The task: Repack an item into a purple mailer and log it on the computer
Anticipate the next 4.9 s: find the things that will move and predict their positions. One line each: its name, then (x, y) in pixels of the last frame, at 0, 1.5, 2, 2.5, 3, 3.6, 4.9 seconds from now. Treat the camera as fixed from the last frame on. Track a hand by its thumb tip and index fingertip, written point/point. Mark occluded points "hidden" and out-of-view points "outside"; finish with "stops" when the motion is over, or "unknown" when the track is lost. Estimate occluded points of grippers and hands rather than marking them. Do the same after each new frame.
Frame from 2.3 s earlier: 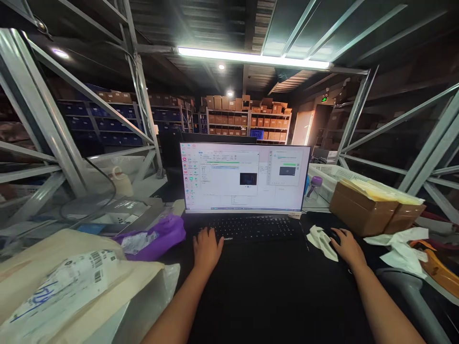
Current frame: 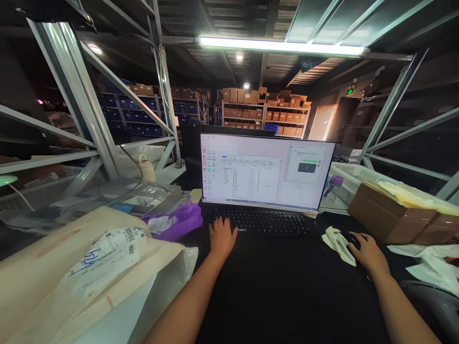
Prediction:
beige mailer bag with shipping label: (104, 267) (104, 267) (104, 267) (99, 289) (37, 339) (106, 309) (170, 262)
white product box: (134, 311) (134, 311) (134, 311) (134, 311) (150, 340) (168, 332) (204, 302)
left hand: (233, 227)/(227, 221) (282, 248)/(275, 232) outside outside outside outside outside

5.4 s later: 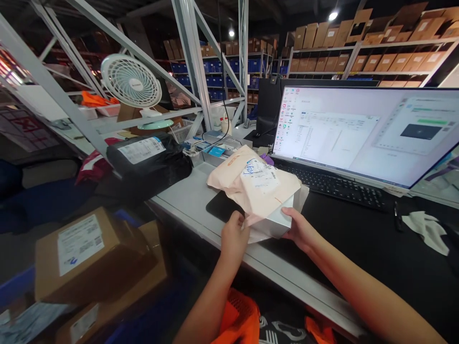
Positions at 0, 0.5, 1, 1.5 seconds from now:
beige mailer bag with shipping label: (255, 186) (255, 193) (261, 196) (266, 196)
white product box: (277, 219) (300, 230) (305, 231) (320, 235)
left hand: (245, 225)/(245, 225) (255, 222)/(258, 212) (275, 236)/(285, 237) (275, 232)/(276, 221)
right hand: (281, 209)/(274, 208) (302, 213)/(288, 217) (311, 219)/(297, 213) (330, 229)/(319, 234)

